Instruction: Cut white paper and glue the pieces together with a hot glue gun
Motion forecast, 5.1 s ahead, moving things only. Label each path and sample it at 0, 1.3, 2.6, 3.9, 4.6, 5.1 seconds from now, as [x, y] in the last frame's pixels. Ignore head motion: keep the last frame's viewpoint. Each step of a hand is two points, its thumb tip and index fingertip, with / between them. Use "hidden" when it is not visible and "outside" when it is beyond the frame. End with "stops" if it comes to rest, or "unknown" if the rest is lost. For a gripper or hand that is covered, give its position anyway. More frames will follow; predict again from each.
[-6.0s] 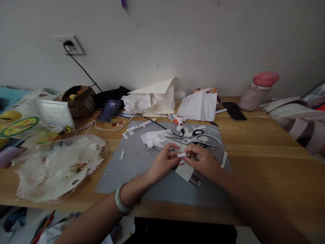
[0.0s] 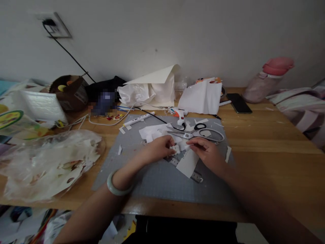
small white paper piece: [184, 145] [187, 144] [184, 147] [179, 141] [181, 147] [193, 144]
small ridged white paper block: [175, 149] [183, 149] [182, 147] [176, 139] [180, 143] [183, 145]
left hand: [174, 152]/[172, 148] [184, 150]/[182, 147] [185, 150]/[182, 146] [174, 140]/[178, 135] [182, 149]/[183, 143] [182, 149]/[182, 143]
right hand: [190, 146]/[186, 145] [190, 144]/[188, 143] [185, 147]/[185, 148] [182, 149]/[181, 150] [187, 146]/[185, 143] [197, 141]/[191, 143]

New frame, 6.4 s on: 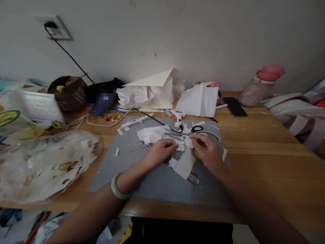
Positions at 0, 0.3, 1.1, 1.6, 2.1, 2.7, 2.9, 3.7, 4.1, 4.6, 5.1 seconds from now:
white hot glue gun: [178, 117] [178, 117] [178, 117] [178, 117] [178, 117] [178, 117] [178, 117] [178, 117] [177, 115] [184, 106] [184, 101]
small white paper piece: [188, 142] [180, 151] [181, 147] [181, 146] [179, 147] [180, 146] [181, 148] [168, 163] stops
small ridged white paper block: [180, 146] hidden hidden hidden hidden hidden hidden [176, 152] [172, 149] stops
left hand: [179, 146]/[174, 152] [179, 147]/[175, 145] [182, 147]/[179, 145] [180, 148]/[178, 142] [177, 140]/[175, 140] [180, 144]/[177, 148] [181, 146]/[178, 151] [177, 151]/[174, 151] [177, 155]/[175, 157] [176, 158]/[176, 159] [169, 156]/[169, 157]
right hand: [192, 141]/[188, 140] [184, 151]/[183, 150] [185, 146]/[182, 146] [184, 146]/[184, 143] [184, 147]/[182, 150] [185, 145]/[182, 146] [184, 146]/[183, 147] [185, 149]/[183, 152] [178, 118]/[184, 123] [183, 108]/[181, 113] [181, 113]/[185, 106]

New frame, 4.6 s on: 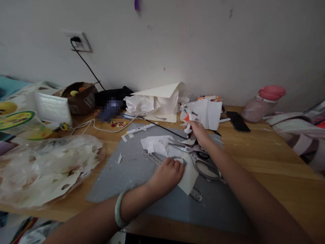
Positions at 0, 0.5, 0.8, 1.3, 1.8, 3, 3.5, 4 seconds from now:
white hot glue gun: [188, 119] [189, 114] [183, 128] [184, 139] [181, 143] [179, 141] [179, 139] [181, 138]
left hand: [178, 171]/[178, 172] [172, 168]/[172, 169] [178, 191]/[179, 186] [179, 198]/[180, 194] [181, 209]/[180, 209] [176, 184]/[175, 176] [175, 182]/[174, 166] [176, 182]/[174, 169]
right hand: [187, 120]/[184, 125] [185, 125]/[189, 118] [184, 132]/[185, 125] [187, 137]/[184, 132] [186, 137]/[179, 136] [185, 136]/[179, 134] [184, 137]/[180, 133] [186, 136]/[181, 131]

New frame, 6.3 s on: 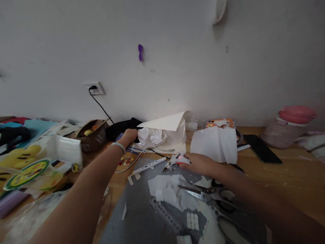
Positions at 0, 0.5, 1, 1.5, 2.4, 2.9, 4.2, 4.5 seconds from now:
white hot glue gun: [178, 160] [178, 160] [182, 156] [193, 168] [187, 169] [184, 171] stops
translucent glue stick: hidden hidden [125, 135] [175, 159] [168, 158] [169, 161] [160, 186] [165, 190]
crinkled white plastic bag: [151, 138] [150, 133] [139, 141] stops
right hand: [180, 166]/[183, 161] [182, 163]/[181, 159] [185, 166]/[185, 156] [195, 177]/[193, 164] [196, 179]/[192, 167] [196, 180]/[189, 169] [193, 183]/[189, 169] [193, 183]/[189, 169]

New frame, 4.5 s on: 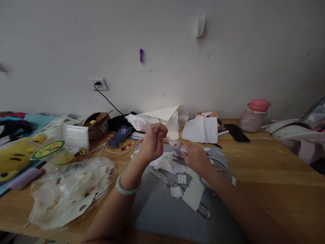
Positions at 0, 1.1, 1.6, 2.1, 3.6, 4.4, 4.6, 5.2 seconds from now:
white hot glue gun: [177, 145] hidden hidden hidden [184, 140] [194, 158] [192, 160] [189, 164]
translucent glue stick: [162, 136] hidden hidden hidden [208, 123] [220, 131] [213, 132] [208, 133]
left hand: [162, 133]/[165, 134] [177, 146]/[188, 149] [191, 155]/[196, 156] [188, 148]/[196, 146] [190, 169]/[183, 176] [184, 205]/[183, 186] [184, 206]/[182, 186] [185, 209]/[182, 187]

